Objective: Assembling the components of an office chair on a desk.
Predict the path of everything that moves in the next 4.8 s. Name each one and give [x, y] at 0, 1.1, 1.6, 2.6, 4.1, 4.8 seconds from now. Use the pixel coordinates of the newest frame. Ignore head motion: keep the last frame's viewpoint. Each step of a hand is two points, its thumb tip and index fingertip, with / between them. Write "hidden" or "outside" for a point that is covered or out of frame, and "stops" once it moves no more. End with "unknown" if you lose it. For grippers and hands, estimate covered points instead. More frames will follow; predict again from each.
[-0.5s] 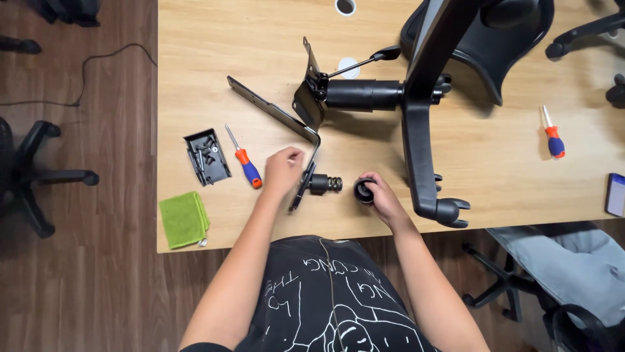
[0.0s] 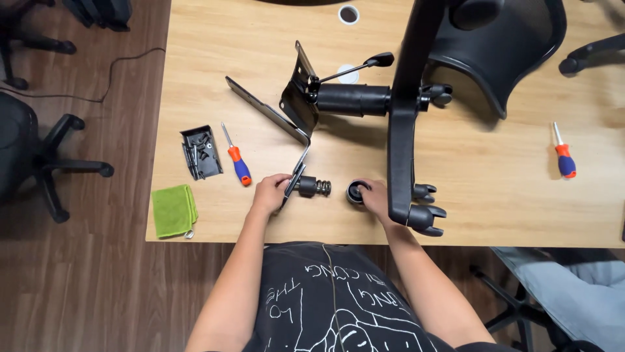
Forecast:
black L-shaped metal backrest bracket: [290, 128] [290, 128] [290, 128] [290, 128] [284, 134] [258, 132]
black sleeve with coil spring: [313, 186] [306, 190] [306, 197] [314, 196] hidden hidden
long silver bolt: hidden [283, 185] [282, 189] [265, 151] [260, 153] [260, 153]
left hand: [287, 180]/[291, 176] [271, 176]/[272, 176] [271, 172]/[265, 185] [252, 139]/[250, 148] [273, 119]/[271, 134] [243, 113]/[245, 125]
right hand: [360, 185]/[354, 180] [297, 202]/[304, 179] [298, 208]/[306, 186] [290, 184]/[308, 176] [282, 165]/[282, 171] [264, 162]/[271, 161]

